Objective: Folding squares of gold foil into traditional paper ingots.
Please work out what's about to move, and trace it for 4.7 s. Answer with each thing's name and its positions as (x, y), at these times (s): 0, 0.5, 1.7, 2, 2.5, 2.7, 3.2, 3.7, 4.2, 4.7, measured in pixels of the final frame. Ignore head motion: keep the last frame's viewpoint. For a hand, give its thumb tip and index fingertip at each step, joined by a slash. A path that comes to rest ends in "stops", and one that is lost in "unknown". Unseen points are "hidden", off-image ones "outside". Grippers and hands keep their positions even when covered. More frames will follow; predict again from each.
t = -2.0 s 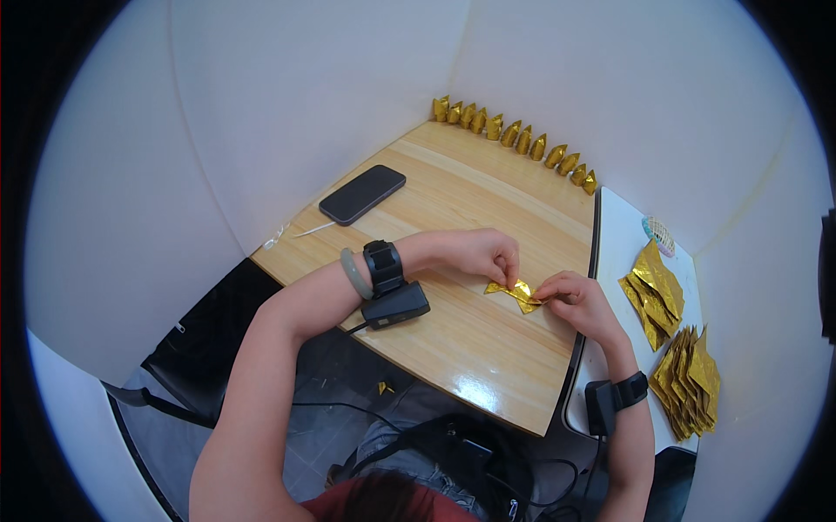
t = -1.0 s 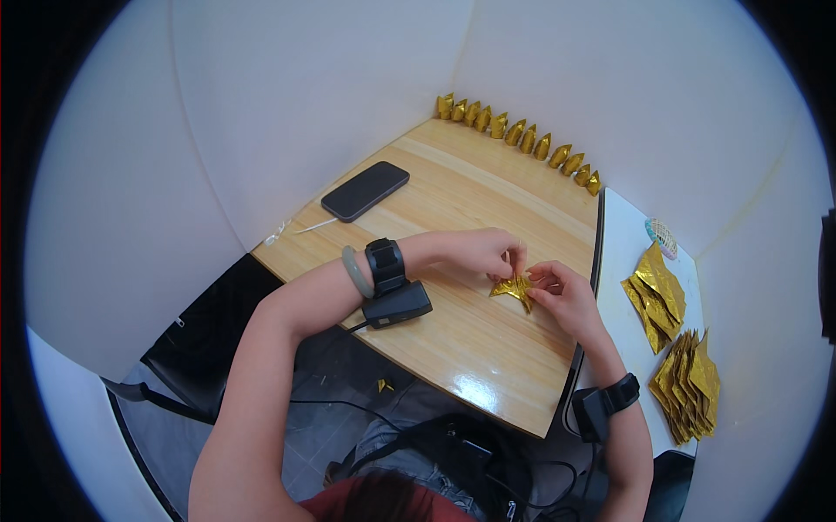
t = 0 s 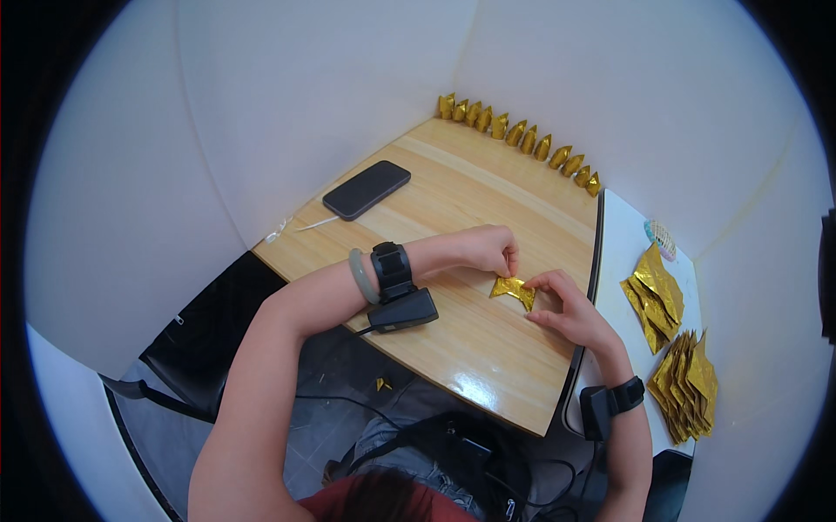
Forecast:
folded gold foil ingot: (515, 288) (512, 288) (530, 279) (536, 278) (541, 268) (547, 263) (540, 270) (553, 258) (553, 264) (559, 266)
left hand: (506, 277)/(509, 274) (502, 281)/(512, 278) (525, 281)/(532, 276) (538, 280)/(533, 281) (540, 273)/(543, 266) (542, 260)/(545, 247) (539, 261)/(541, 257) (543, 251)/(546, 250) (546, 252)/(553, 253) (551, 252)/(560, 260)
right hand: (531, 316)/(531, 288) (533, 299)/(532, 284) (535, 290)/(540, 286) (555, 269)/(546, 278) (557, 267)/(548, 277) (561, 265)/(553, 277) (557, 268)/(554, 278) (581, 253)/(555, 258) (571, 258)/(550, 256) (575, 259)/(557, 257)

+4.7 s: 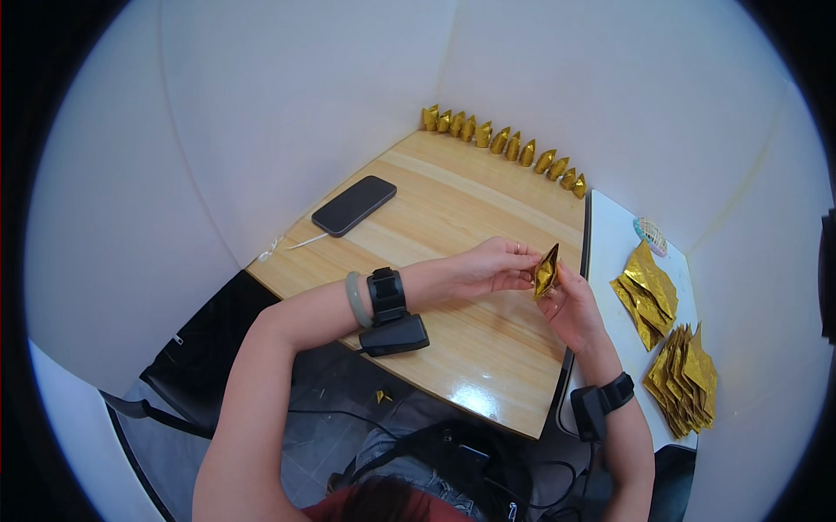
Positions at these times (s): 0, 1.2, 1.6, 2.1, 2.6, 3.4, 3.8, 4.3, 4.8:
folded gold foil ingot: (546, 270) (547, 264) (550, 263) (532, 266) (526, 281) (528, 291) (534, 272) (535, 259) (533, 260)
left hand: (537, 257)/(547, 264) (534, 253)/(542, 260) (535, 254)/(543, 253) (530, 272)/(535, 254) (530, 273)/(531, 278) (515, 279)/(502, 283) (525, 261)/(524, 272) (527, 243)/(529, 251) (523, 239)/(525, 243)
right hand: (561, 263)/(544, 262) (563, 262)/(543, 258) (563, 263)/(542, 255) (550, 268)/(531, 265) (538, 285)/(540, 266) (529, 299)/(536, 279) (539, 281)/(545, 269) (551, 272)/(551, 261) (543, 278)/(547, 270)

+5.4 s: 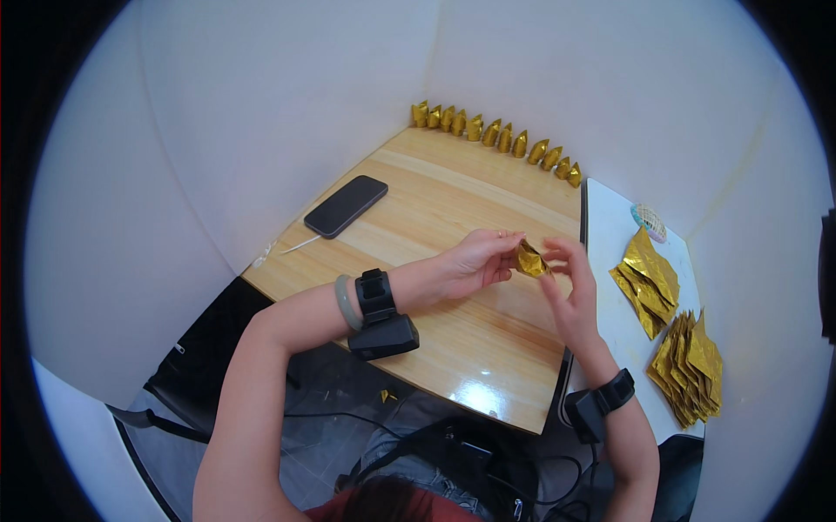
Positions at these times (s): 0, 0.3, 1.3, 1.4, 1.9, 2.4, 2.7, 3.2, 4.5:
folded gold foil ingot: (529, 258) (540, 254) (536, 257) (537, 262) (538, 262) (522, 256) (522, 275) (521, 274) (567, 149)
left hand: (519, 234)/(525, 242) (533, 242)/(536, 231) (532, 249)/(540, 239) (533, 254)/(542, 246) (534, 254)/(545, 242) (517, 245)/(520, 241) (517, 256)/(508, 265) (495, 261)/(512, 266) (560, 147)/(557, 145)
right hand: (531, 278)/(552, 241) (544, 258)/(543, 243) (557, 257)/(538, 250) (558, 259)/(538, 250) (559, 260)/(539, 248) (542, 264)/(546, 248) (541, 287)/(542, 269) (554, 289)/(540, 272) (537, 302)/(526, 288)

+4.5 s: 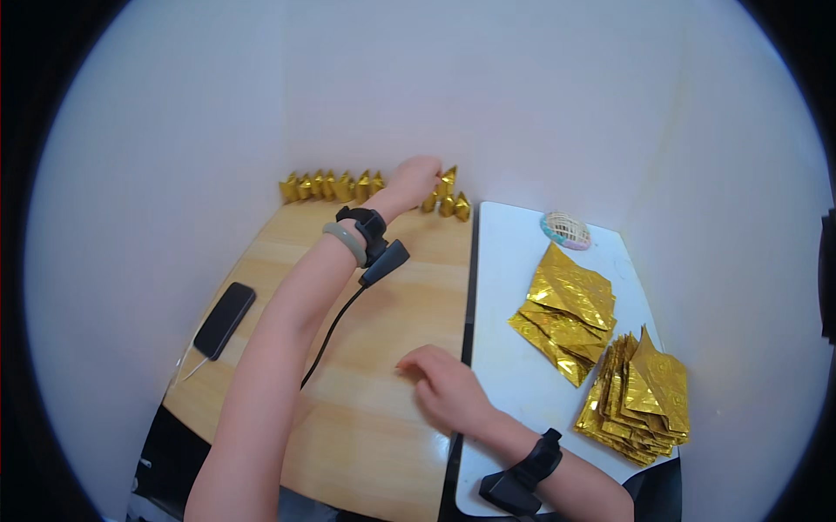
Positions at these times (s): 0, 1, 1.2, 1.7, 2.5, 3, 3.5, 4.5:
folded gold foil ingot: (447, 181) (452, 199) stops
gold foil square with tan back: (572, 286) (572, 286) (572, 286) (572, 286) (561, 267) (436, 339) (412, 337) (392, 356)
left hand: (438, 182)/(435, 180) (444, 188)/(448, 188) (447, 186)/(448, 183) (446, 231)/(443, 227) (417, 332)/(425, 308) (417, 330)/(433, 299) (402, 361)/(401, 306) (371, 345)/(370, 339)

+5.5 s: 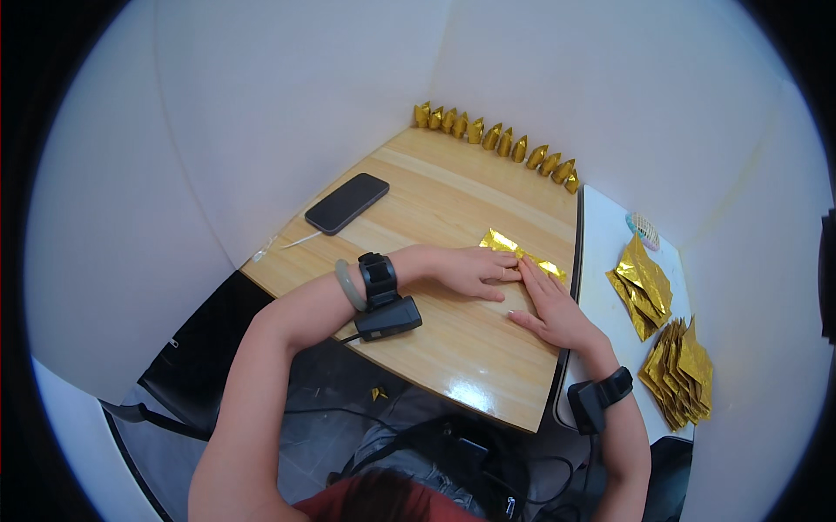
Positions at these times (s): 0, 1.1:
right hand: (513, 314)/(525, 264) (542, 289)/(547, 260)

